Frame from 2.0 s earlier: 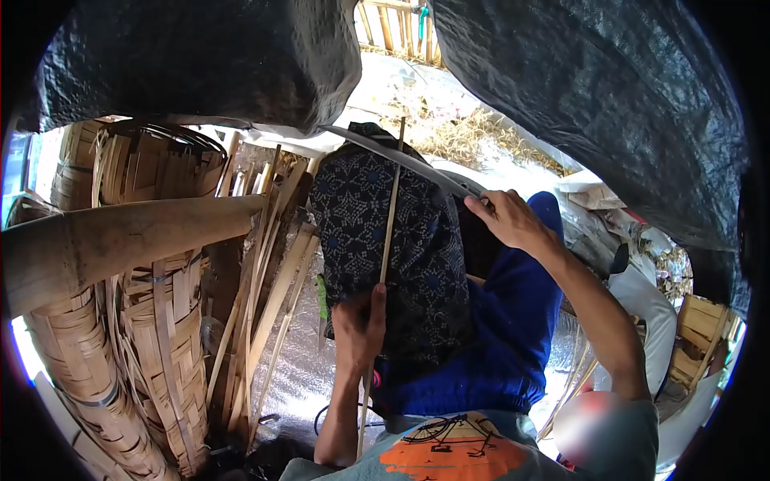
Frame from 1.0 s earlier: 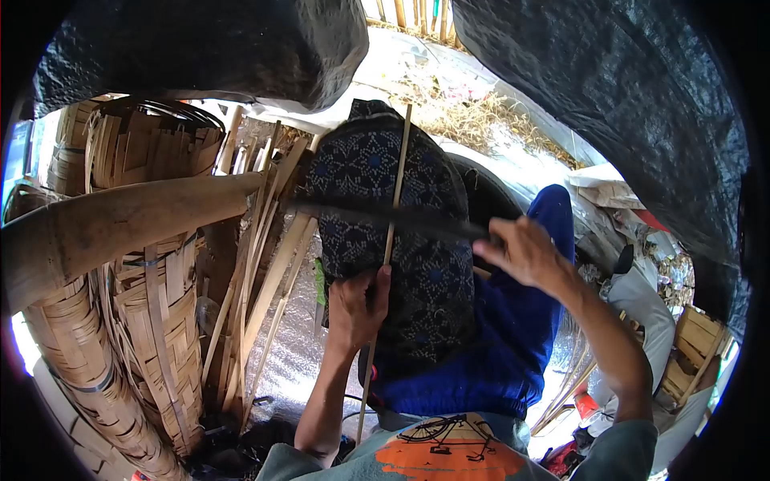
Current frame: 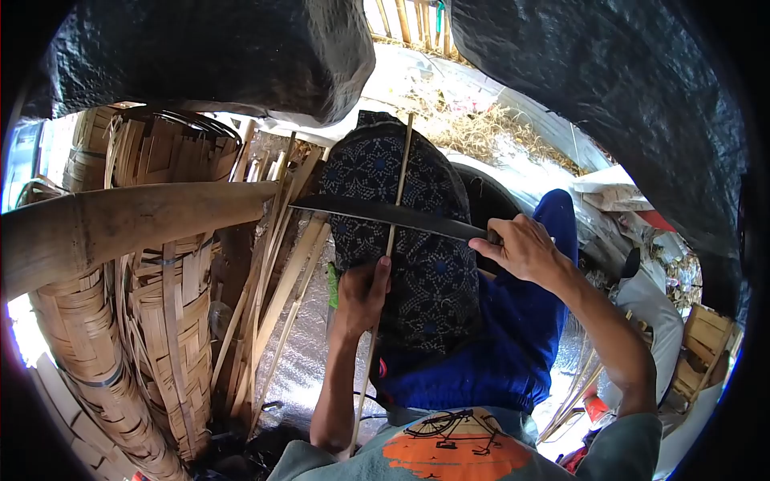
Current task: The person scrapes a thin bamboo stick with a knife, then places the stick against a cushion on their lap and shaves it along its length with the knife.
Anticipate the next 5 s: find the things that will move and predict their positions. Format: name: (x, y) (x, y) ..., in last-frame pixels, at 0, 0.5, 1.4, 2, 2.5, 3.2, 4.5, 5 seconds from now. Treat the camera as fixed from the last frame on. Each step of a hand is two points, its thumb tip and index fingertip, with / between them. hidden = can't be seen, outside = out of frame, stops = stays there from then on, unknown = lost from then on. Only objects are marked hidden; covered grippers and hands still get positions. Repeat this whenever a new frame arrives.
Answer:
long machete knife: (407, 218) (413, 220) (422, 195) (418, 226) (424, 169) (458, 138) (424, 224) (434, 219)
thin bamboo stick: (386, 269) (382, 271) (379, 272) (392, 270) (389, 271) (389, 270) (404, 254) (413, 259)
left hand: (384, 258)/(382, 290) (381, 261)/(379, 296) (376, 259)/(377, 294) (389, 253)/(389, 288) (386, 256)/(385, 290) (388, 258)/(387, 293) (407, 245)/(400, 270) (414, 243)/(405, 265)
right hand: (469, 244)/(500, 246) (474, 245)/(504, 250) (475, 228)/(497, 238) (485, 252)/(508, 254) (487, 211)/(505, 218) (494, 190)/(495, 184) (487, 253)/(512, 253) (494, 260)/(517, 265)

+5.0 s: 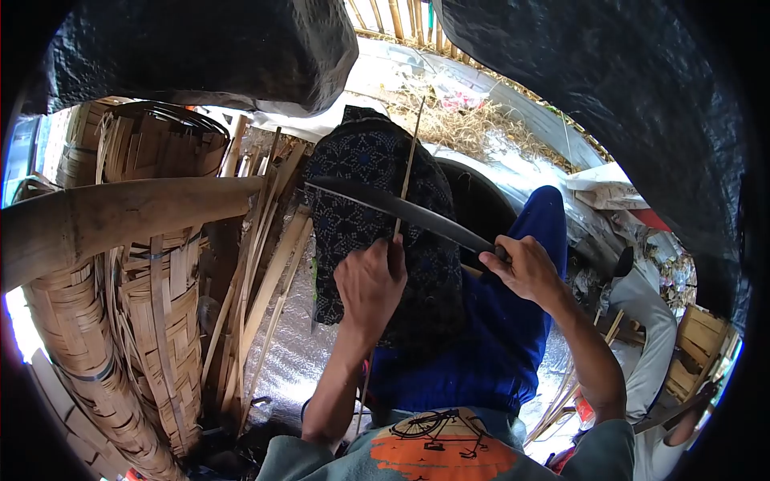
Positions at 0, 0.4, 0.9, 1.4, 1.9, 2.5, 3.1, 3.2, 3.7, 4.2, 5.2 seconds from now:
long machete knife: (416, 215) (406, 230) (413, 202) (409, 195) (402, 222) (404, 174) (410, 160) (406, 160) (405, 186) (395, 181) (408, 169)
thin bamboo stick: (392, 255) (394, 245) (400, 248) (398, 246) (396, 245) (391, 244) (391, 252) (388, 246) (388, 253) (379, 272) (396, 269)
left hand: (394, 239)/(385, 261) (395, 239)/(388, 258) (402, 244)/(394, 259) (400, 241)/(393, 260) (400, 243)/(391, 265) (392, 244)/(385, 265) (392, 249)/(385, 270) (389, 248)/(383, 269) (386, 251)/(381, 273) (379, 276)/(369, 299) (398, 264)/(390, 287)
right hand: (477, 257)/(501, 263) (474, 258)/(499, 259) (471, 241)/(497, 244) (469, 236)/(497, 241) (466, 236)/(494, 242) (462, 216)/(487, 224) (466, 201)/(485, 203) (464, 201)/(484, 204) (464, 197)/(487, 200) (451, 218)/(477, 226) (463, 220)/(479, 216)

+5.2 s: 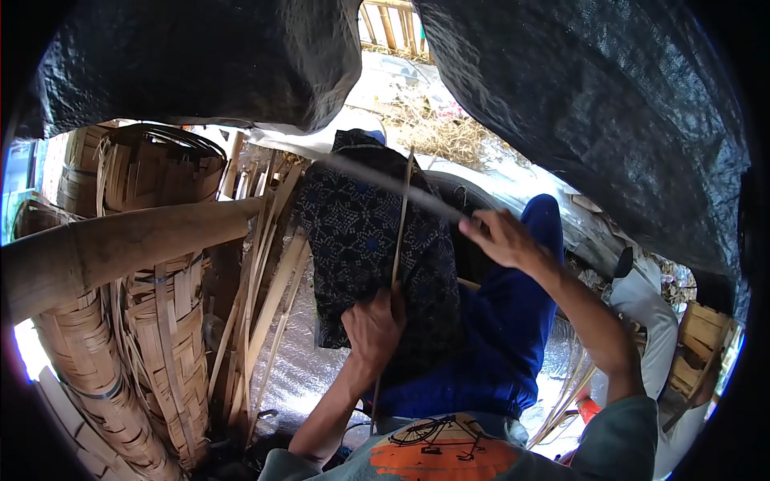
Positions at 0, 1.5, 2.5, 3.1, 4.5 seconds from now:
long machete knife: (403, 190) (386, 209) (376, 210) (391, 248) (393, 232)
thin bamboo stick: (393, 290) (370, 302) (362, 306) (371, 311) (373, 305)
left hand: (396, 285)/(388, 307) (370, 278)/(366, 304) (360, 278)/(356, 299) (374, 287)/(367, 309) (373, 281)/(372, 306)
right hand: (458, 239)/(475, 233) (442, 243)/(466, 247) (428, 246)/(454, 250) (447, 283)/(459, 261) (437, 259)/(462, 252)

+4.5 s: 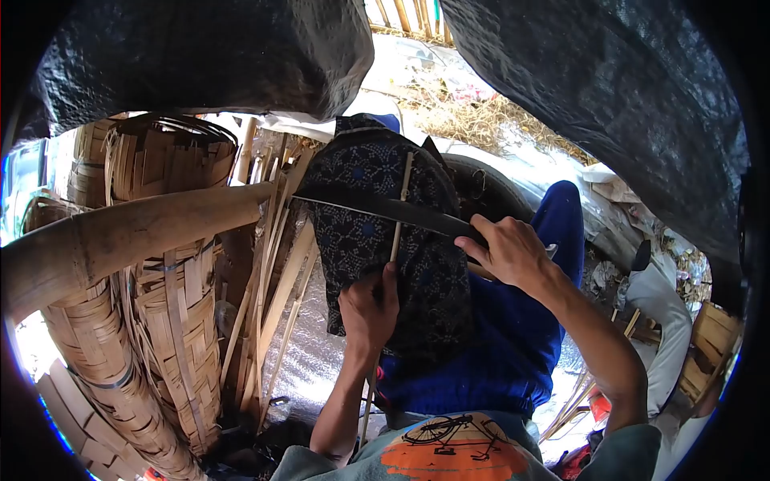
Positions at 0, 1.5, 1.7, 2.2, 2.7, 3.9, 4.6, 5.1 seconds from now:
long machete knife: (409, 214) (395, 154) (400, 147) (406, 202) (388, 191) (425, 128) (414, 102) (418, 177)
thin bamboo stick: (387, 291) (399, 285) (386, 280) (379, 273) (378, 276) (402, 282) (387, 272) (380, 249)
left hand: (387, 266)/(386, 292) (396, 270)/(393, 294) (386, 264)/(383, 289) (375, 248)/(380, 284) (372, 256)/(377, 286) (403, 260)/(397, 289) (384, 274)/(388, 300) (381, 230)/(384, 262)
right hand: (455, 243)/(481, 236) (437, 191)/(439, 180) (451, 188)/(427, 168) (461, 239)/(481, 239) (434, 213)/(473, 219) (446, 176)/(468, 184) (388, 139)/(412, 152) (470, 220)/(485, 231)

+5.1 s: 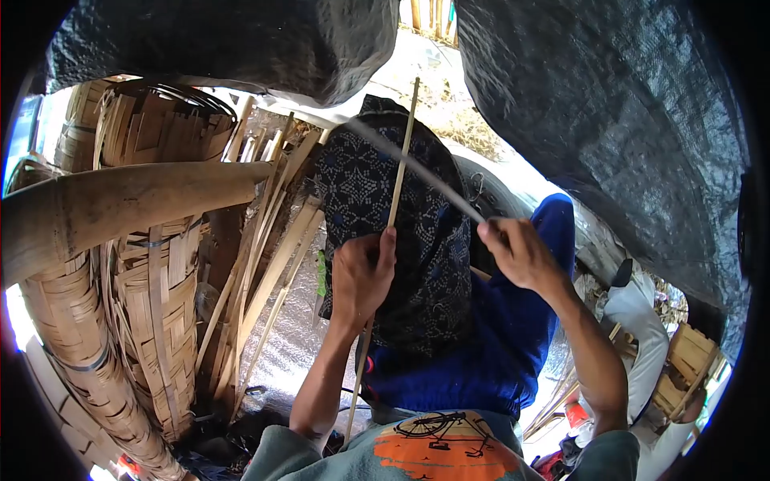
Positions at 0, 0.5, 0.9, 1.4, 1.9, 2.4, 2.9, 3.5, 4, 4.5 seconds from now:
long machete knife: (431, 179) (411, 221) (401, 215) (430, 154) (415, 230) (422, 192) (402, 223) (421, 194) (423, 190) (424, 214)
thin bamboo stick: (386, 247) (390, 249) (390, 251) (395, 252) (406, 257) (394, 251) (386, 266) (403, 258) (395, 249) (392, 262)
left hand: (391, 228)/(387, 260) (392, 228)/(386, 262) (391, 228)/(388, 263) (398, 231)/(390, 266) (411, 242)/(399, 269) (399, 234)/(389, 271) (395, 252)/(379, 279) (404, 259)/(398, 283) (394, 250)/(390, 277) (379, 310)/(370, 324)
right hand: (479, 228)/(488, 240) (467, 256)/(497, 268) (457, 249)/(488, 257) (470, 203)/(491, 216) (471, 265)/(498, 277) (479, 257)/(469, 238) (456, 260)/(483, 274) (463, 240)/(481, 235) (482, 251)/(482, 243) (465, 262)/(481, 254)

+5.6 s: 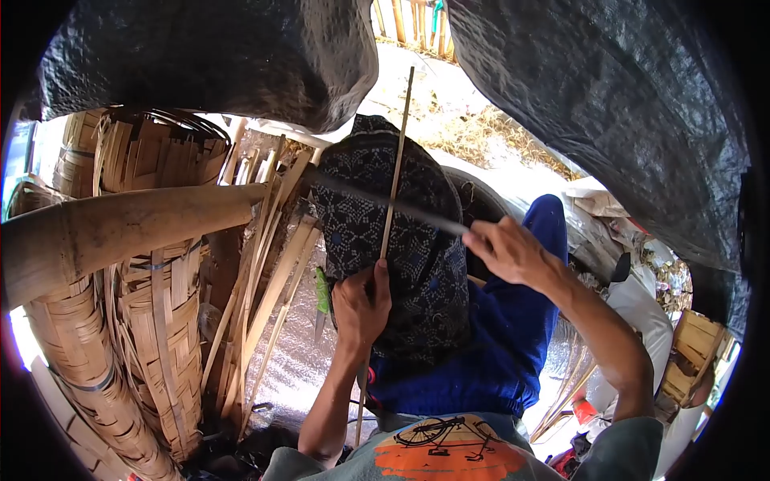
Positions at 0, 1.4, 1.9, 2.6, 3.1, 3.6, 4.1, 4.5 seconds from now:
long machete knife: (411, 210) (403, 240) (404, 229) (415, 235) (402, 215) (388, 215) (391, 214) (387, 206)
thin bamboo stick: (384, 249) (384, 253) (383, 260) (393, 266) (388, 262) (376, 257) (390, 247) (384, 249)
left hand: (380, 263)/(379, 286) (384, 251)/(383, 279) (385, 237)/(384, 277) (397, 243)/(391, 269) (388, 238)/(388, 258) (377, 223)/(374, 244) (390, 228)/(387, 251) (384, 221)/(384, 252)
right hand: (464, 237)/(478, 233) (447, 266)/(478, 258) (454, 259)/(476, 262) (443, 263)/(480, 267) (436, 247)/(471, 254) (427, 233)/(467, 242) (437, 243)/(462, 234) (442, 241)/(451, 226)

